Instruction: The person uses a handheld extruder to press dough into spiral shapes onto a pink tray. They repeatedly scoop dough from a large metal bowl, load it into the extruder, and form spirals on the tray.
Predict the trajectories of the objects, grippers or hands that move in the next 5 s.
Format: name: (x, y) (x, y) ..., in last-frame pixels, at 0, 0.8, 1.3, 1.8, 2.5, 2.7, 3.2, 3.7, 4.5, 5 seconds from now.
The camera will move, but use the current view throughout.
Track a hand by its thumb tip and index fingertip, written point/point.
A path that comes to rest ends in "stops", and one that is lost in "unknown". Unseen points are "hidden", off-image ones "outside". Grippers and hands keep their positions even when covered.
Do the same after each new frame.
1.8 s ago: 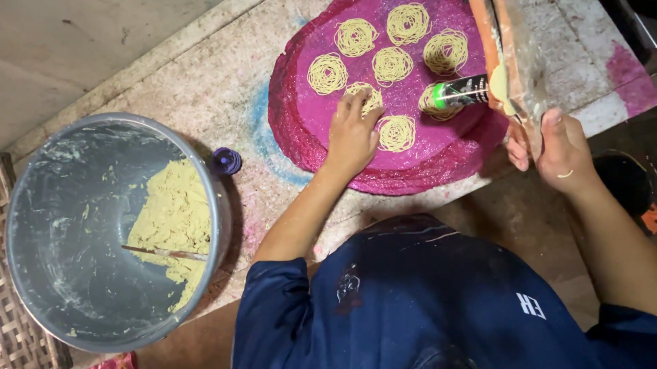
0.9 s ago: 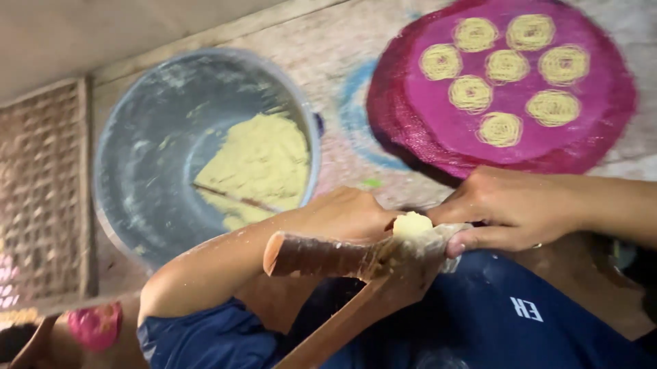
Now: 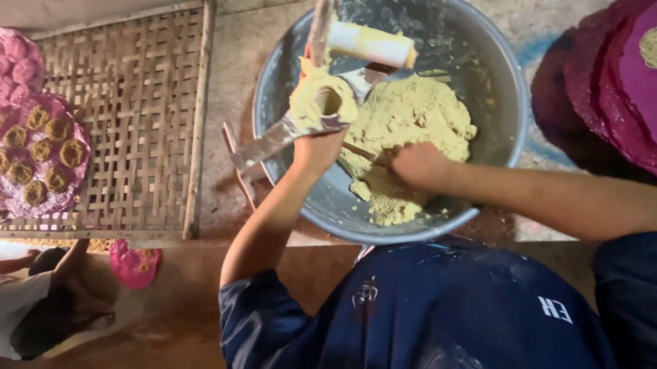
extruder barrel with wooden handles: (318, 108) (348, 67) (356, 81) (354, 86) (309, 60) (306, 71) (295, 72) (385, 120) (395, 109) (407, 106)
wooden extruder plunger: (349, 41) outside (372, 11) (380, 7) hidden hidden hidden (470, 68) (460, 63) (468, 59)
dough-covered knife: (368, 155) (410, 120) (407, 127) (429, 101) (414, 142) (393, 152) (420, 185) (495, 101) (555, 111) (593, 131)
left hand: (351, 108)/(321, 73) (361, 47)/outside (367, 74)/(342, 7) (372, 74)/(337, 5) (335, 62)/(305, 31) (336, 69)/(320, 55) (334, 71)/(326, 69) (421, 131)/(420, 66) (423, 125)/(423, 67) (428, 109)/(425, 49)
right hand: (396, 171)/(398, 155) (439, 142)/(428, 110) (438, 146)/(422, 123) (455, 127)/(441, 105) (484, 151)/(453, 135) (446, 155)/(418, 150) (474, 198)/(473, 198) (544, 106)/(524, 94) (472, 131)/(459, 113) (484, 132)/(469, 105)

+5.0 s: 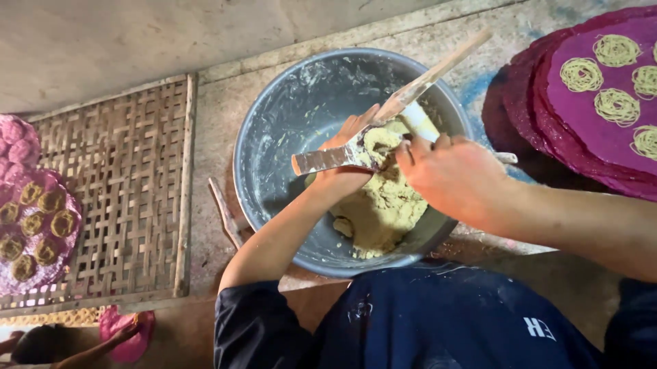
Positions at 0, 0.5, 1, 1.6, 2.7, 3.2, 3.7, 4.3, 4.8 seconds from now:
extruder barrel with wooden handles: (368, 149) (336, 108) (337, 100) (343, 145) (291, 98) (601, 149) outside outside outside
wooden extruder plunger: (411, 106) (373, 50) (357, 45) (388, 106) (320, 42) outside outside outside outside
dough-covered knife: (501, 158) (394, 146) (390, 149) (416, 148) (378, 203) (376, 209) (375, 216) stops
left hand: (386, 149)/(374, 102) (360, 103)/(329, 45) (355, 101)/(306, 43) (376, 167)/(355, 112) (330, 111)/(309, 86) (618, 180)/(612, 168) outside outside (620, 44)/(632, 17)
right hand: (431, 165)/(415, 143) (414, 168)/(407, 137) (417, 164)/(405, 144) (462, 161)/(452, 143) (406, 209)/(386, 184) outside outside outside outside

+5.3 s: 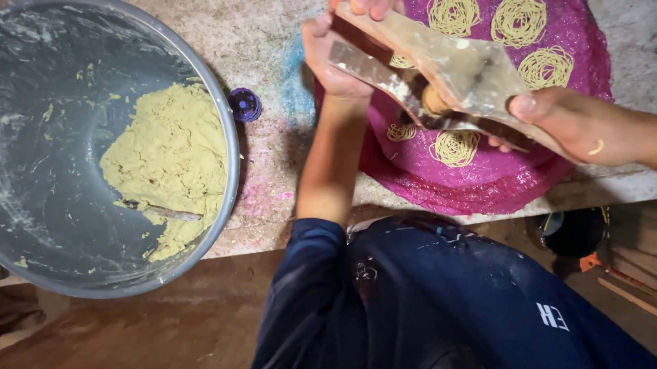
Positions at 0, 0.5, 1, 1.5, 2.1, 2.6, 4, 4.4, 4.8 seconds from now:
extruder barrel with wooden handles: (419, 100) (417, 100) (429, 92) (435, 70) (554, 98) (650, 169) (653, 142) stops
wooden extruder plunger: (467, 77) (466, 75) (482, 67) (492, 53) (644, 141) outside (656, 182) stops
smooth magenta round mat: (483, 77) (483, 77) (483, 77) (483, 77) (483, 77) (483, 77) (488, 82) outside outside
left hand: (324, 22)/(342, 14) (316, 15)/(338, 10) outside (369, 130)/(376, 94) (367, 132)/(374, 114) (367, 128)/(366, 109) (389, 66)/(406, 19) outside outside
right hand: (511, 103)/(495, 141) (513, 100)/(497, 140) (525, 93)/(501, 126) (528, 95)/(491, 115) (646, 198)/(550, 143) (620, 194)/(643, 186) (642, 60)/(644, 69) outside outside

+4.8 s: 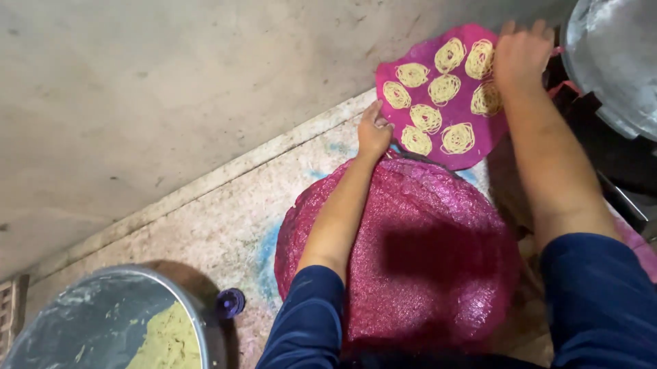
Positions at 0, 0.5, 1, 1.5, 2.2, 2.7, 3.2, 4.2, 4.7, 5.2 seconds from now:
extruder barrel with wooden handles: (556, 250) (556, 250) (556, 250) (556, 250) (556, 250) (559, 247) (348, 323) (307, 354) (307, 352) (315, 341)
wooden extruder plunger: (536, 305) (536, 305) (536, 305) (536, 305) (536, 305) (524, 281) outside outside outside outside
smooth magenta round mat: (443, 99) (441, 129) stops
stack of dark pink mesh mats: (400, 251) (398, 249) (401, 246) (378, 255) (373, 267) (361, 275) stops
left hand: (389, 125)/(380, 99) (309, 219)/(281, 204) (319, 281)/(329, 265) (302, 309)/(317, 285) (306, 330)/(314, 308) (300, 352)/(255, 348) (365, 322)/(359, 288) (215, 301)/(234, 303) (208, 299)/(229, 300) (216, 293)/(237, 291)
right hand: (506, 44)/(517, 33) (471, 201)/(496, 170) (501, 288)/(544, 274) (440, 310)/(427, 292) (472, 302)/(475, 293) (538, 296)/(586, 266) outside (350, 330)/(390, 354) (359, 322)/(400, 350) (373, 313)/(415, 338)

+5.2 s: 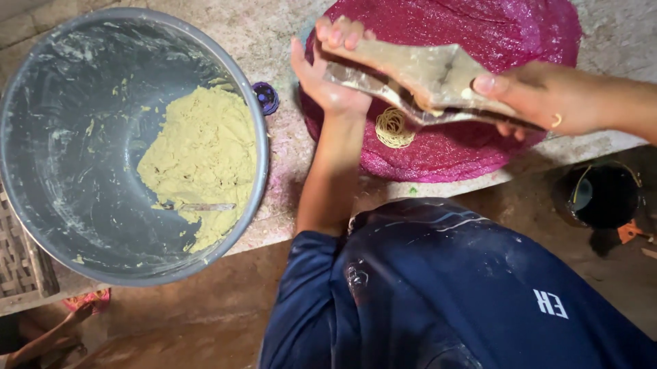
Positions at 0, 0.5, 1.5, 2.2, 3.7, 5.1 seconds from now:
extruder barrel with wooden handles: (411, 106) (401, 86) (352, 80) (346, 58) (363, 23) outside
wooden extruder plunger: (433, 77) (429, 60) (367, 50) (362, 26) outside outside
left hand: (288, 37)/(321, 35) (366, 69)/(386, 72) (239, 28)/(271, 29) (223, 6)/(260, 3) outside outside
right hand: (482, 85)/(504, 126) (473, 70)/(479, 102) (402, 50)/(432, 87) (408, 29)/(430, 60) outside/(443, 33) outside

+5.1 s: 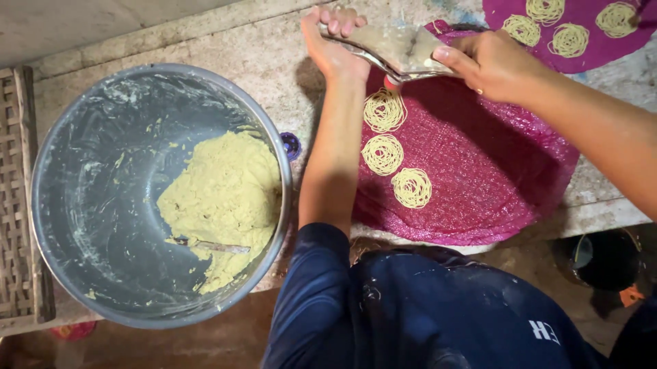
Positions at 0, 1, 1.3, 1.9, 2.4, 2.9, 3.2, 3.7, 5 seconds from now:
extruder barrel with wooden handles: (395, 72) (463, 60) (537, 93) (466, 271) (223, 316) (110, 256) (73, 220) (75, 226) (77, 238)
wooden extruder plunger: (409, 49) (497, 41) (580, 67) (512, 297) outside (126, 198) (91, 171) (98, 182) (93, 194)
dough-covered knife: (211, 245) (211, 245) (211, 245) (211, 245) (211, 245) (211, 245) (169, 237) (168, 240) (180, 244)
left hand: (310, 10)/(325, 20) (370, 115)/(385, 88) (367, 100)/(375, 82) (529, 305)/(559, 253) (248, 333)/(268, 288) (124, 259)/(131, 249) (107, 221)/(97, 214) (106, 225)/(82, 207) (108, 238)/(63, 203)
right hand: (440, 52)/(461, 75) (528, 70)/(499, 97) (607, 126)/(550, 138) (578, 314)/(603, 252) outside/(402, 349) (205, 188)/(197, 169) (204, 245)/(202, 237) (198, 240)/(198, 224) (197, 259)/(187, 236)

